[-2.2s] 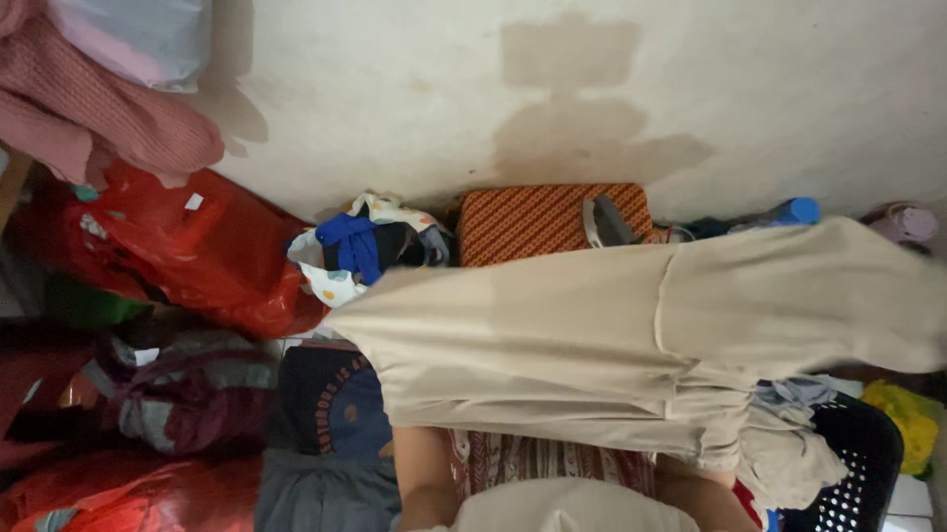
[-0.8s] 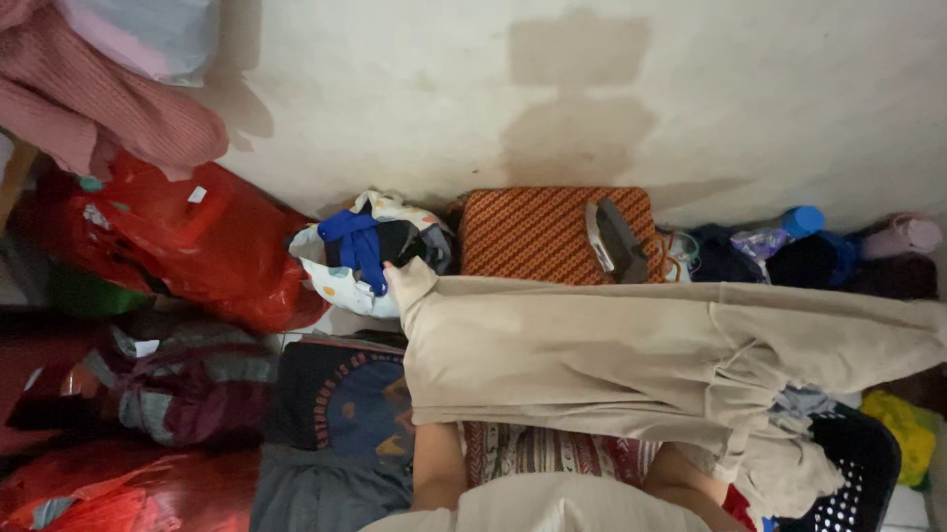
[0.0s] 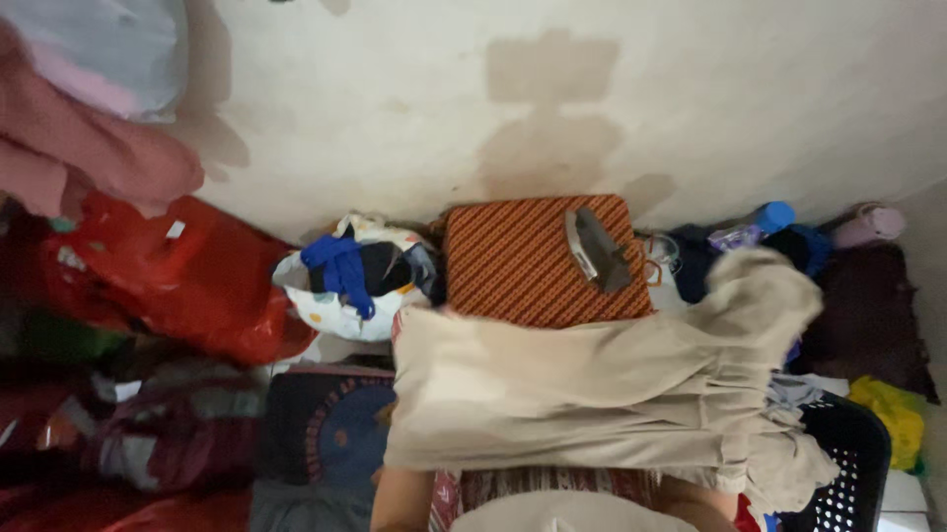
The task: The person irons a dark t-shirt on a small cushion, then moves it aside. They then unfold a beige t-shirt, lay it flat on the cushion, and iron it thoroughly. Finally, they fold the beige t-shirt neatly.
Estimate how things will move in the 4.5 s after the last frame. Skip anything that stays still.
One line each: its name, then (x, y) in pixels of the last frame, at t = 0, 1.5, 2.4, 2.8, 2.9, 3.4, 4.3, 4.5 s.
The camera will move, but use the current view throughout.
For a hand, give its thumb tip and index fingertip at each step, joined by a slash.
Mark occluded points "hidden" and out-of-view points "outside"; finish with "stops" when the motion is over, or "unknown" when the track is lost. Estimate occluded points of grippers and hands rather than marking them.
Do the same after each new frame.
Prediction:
beige t-shirt: (592, 392) (543, 344) (488, 426) (485, 315) (466, 316) (466, 336) (476, 295) (499, 303)
left hand: (420, 299)/(447, 291) (276, 367)/(295, 308) (108, 300)/(66, 234) (463, 333)/(449, 299) (498, 401)/(484, 355) (528, 448)/(521, 420) (315, 357)/(314, 338) (249, 365)/(247, 361)

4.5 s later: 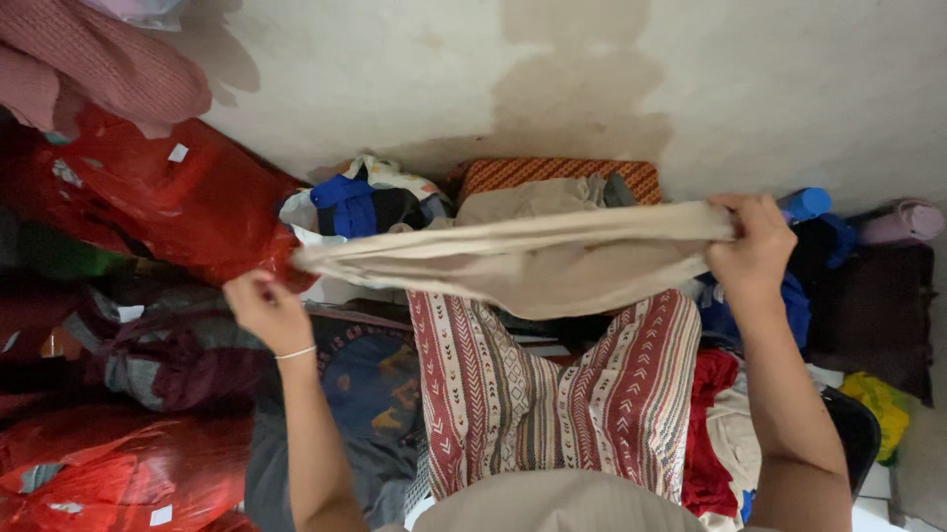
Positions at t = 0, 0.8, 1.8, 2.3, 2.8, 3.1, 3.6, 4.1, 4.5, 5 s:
beige t-shirt: (533, 254) (518, 247) (514, 237) (498, 116) (525, 301) stops
grey clothes iron: (617, 192) (617, 192) (617, 192) (617, 192) (617, 192) (617, 192) (621, 179) (661, 206) (845, 298) (739, 417)
left hand: (268, 283)/(267, 279) (552, 300)/(563, 273) (286, 236)/(292, 229) (167, 245)/(113, 211) (400, 424)/(402, 412) (420, 420)/(414, 410) (415, 428)/(415, 411) (416, 422)/(415, 394) (431, 426)/(423, 396) (402, 414)/(396, 392)
right hand: (716, 229)/(719, 204) (599, 291)/(588, 259) (718, 187)/(705, 172) (943, 82)/outside (711, 392)/(692, 364) (694, 397)/(697, 384) (616, 205)/(630, 184) (675, 235)/(694, 220) (831, 340)/(827, 326) (714, 433)/(705, 433)

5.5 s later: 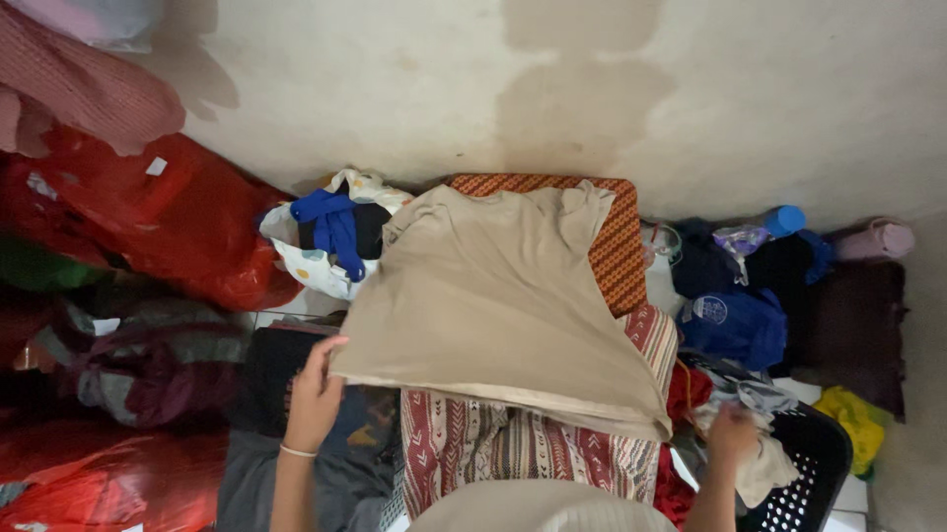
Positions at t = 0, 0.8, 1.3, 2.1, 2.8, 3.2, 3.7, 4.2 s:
beige t-shirt: (496, 307) (534, 289) (610, 323) (541, 199) (543, 295) (541, 295) (534, 304) (524, 297)
left hand: (341, 374)/(344, 342) (512, 352)/(518, 335) (436, 280)/(441, 254) (303, 207)/(285, 190) (447, 364)/(432, 353) (459, 340)/(450, 340) (409, 395)/(410, 387) (396, 384)/(391, 368)
right hand: (726, 395)/(731, 412) (583, 380)/(561, 359) (823, 372)/(826, 362) unknown

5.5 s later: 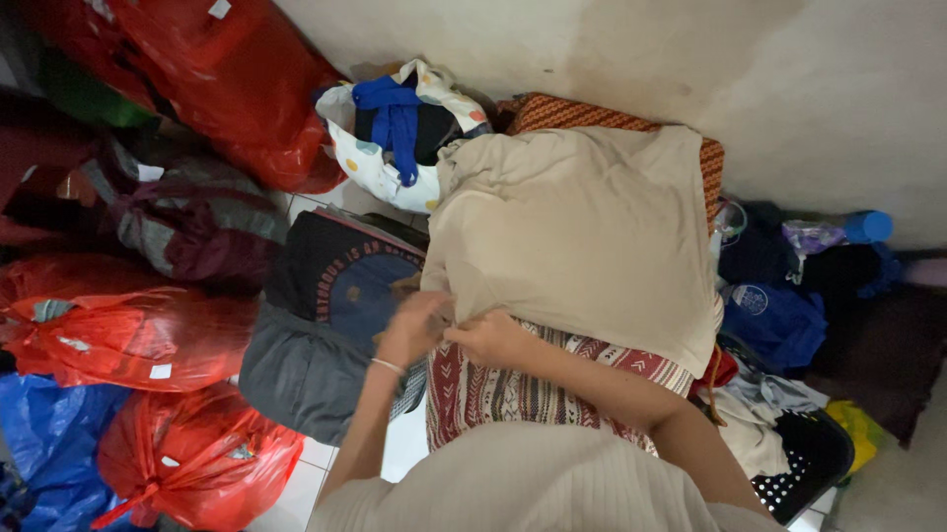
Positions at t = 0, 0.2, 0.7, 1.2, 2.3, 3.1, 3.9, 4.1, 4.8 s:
beige t-shirt: (574, 236) (574, 236) (578, 239) (578, 241) (585, 248) (608, 260) (601, 264) (605, 256) (677, 241)
left hand: (444, 326)/(443, 296) (456, 317)/(456, 292) (399, 289)/(397, 276) (392, 285)/(404, 285) (389, 389)/(391, 383) (434, 279)/(447, 286) (398, 278)/(407, 279) (420, 311)/(433, 318) (312, 178)/(327, 173)
right hand: (464, 343)/(455, 339) (468, 342)/(462, 338) (470, 342)/(465, 338) (454, 349)/(461, 335) (513, 369)/(511, 359) (717, 382)/(719, 383) (764, 389)/(760, 385) (744, 392)/(732, 389) outside

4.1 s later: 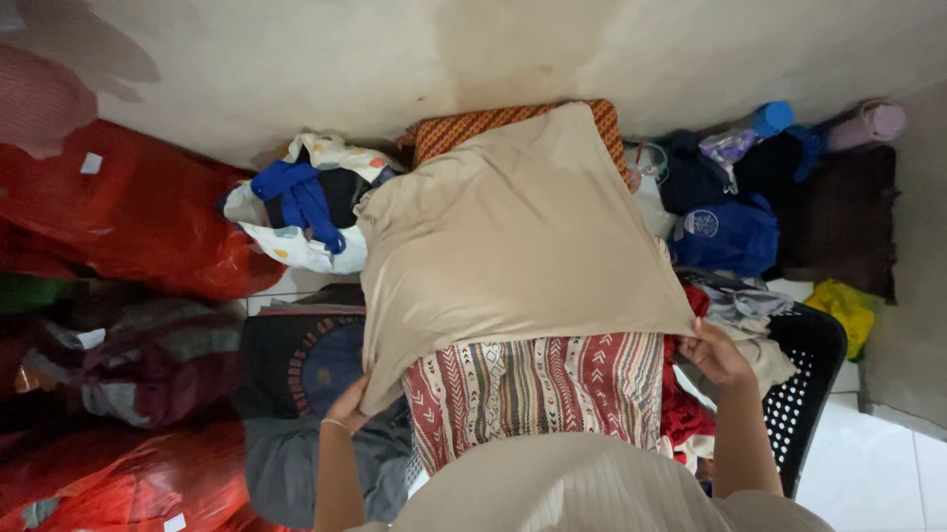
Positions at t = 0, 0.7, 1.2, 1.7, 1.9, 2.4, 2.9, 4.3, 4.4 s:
beige t-shirt: (511, 244) (529, 216) (551, 215) outside (546, 81) (517, 266) outside (520, 243) (521, 242)
left hand: (375, 362)/(393, 363) (181, 294)/(199, 282) (240, 111)/(258, 102) outside (265, 192)/(271, 195) (344, 296)/(360, 295) outside (389, 364)/(390, 365) (391, 356)/(395, 355)
right hand: (691, 312)/(682, 314) (875, 207)/(867, 225) (941, 64)/(929, 60) outside (789, 230)/(779, 211) (707, 283)/(714, 272) outside (660, 337)/(648, 332) (649, 317)/(643, 311)

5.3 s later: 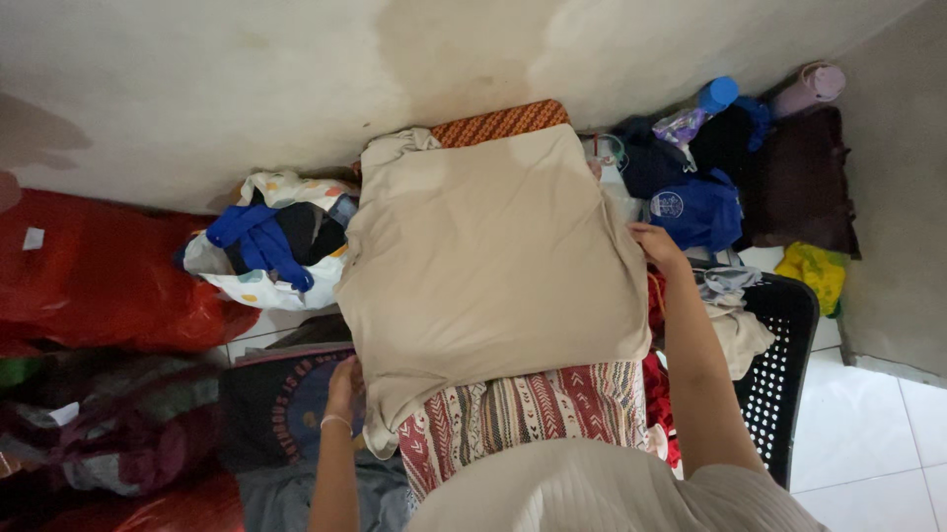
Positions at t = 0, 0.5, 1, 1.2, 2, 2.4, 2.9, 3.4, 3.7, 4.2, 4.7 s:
beige t-shirt: (491, 266) (496, 268) (495, 273) (496, 277) (494, 274) (498, 277) (489, 278) (490, 290) (484, 281) (489, 270) (483, 271)
left hand: (352, 348)/(364, 347) (338, 319)/(342, 322) (334, 325)/(341, 323) (316, 330)/(324, 327) (330, 269)/(326, 271) (348, 234)/(335, 233) (328, 228)/(323, 221) (322, 232)/(312, 224) (333, 272)/(313, 261) (329, 333)/(332, 330) (360, 371)/(365, 361)
right hand: (622, 230)/(615, 224) (664, 220)/(664, 211) (651, 246)/(639, 247) (680, 239)/(673, 240) (631, 226)/(628, 236) (597, 212)/(604, 215) (599, 202)/(599, 206) (629, 199)/(632, 198) (631, 224)/(632, 228) (690, 231)/(686, 250) (639, 328)/(631, 325)

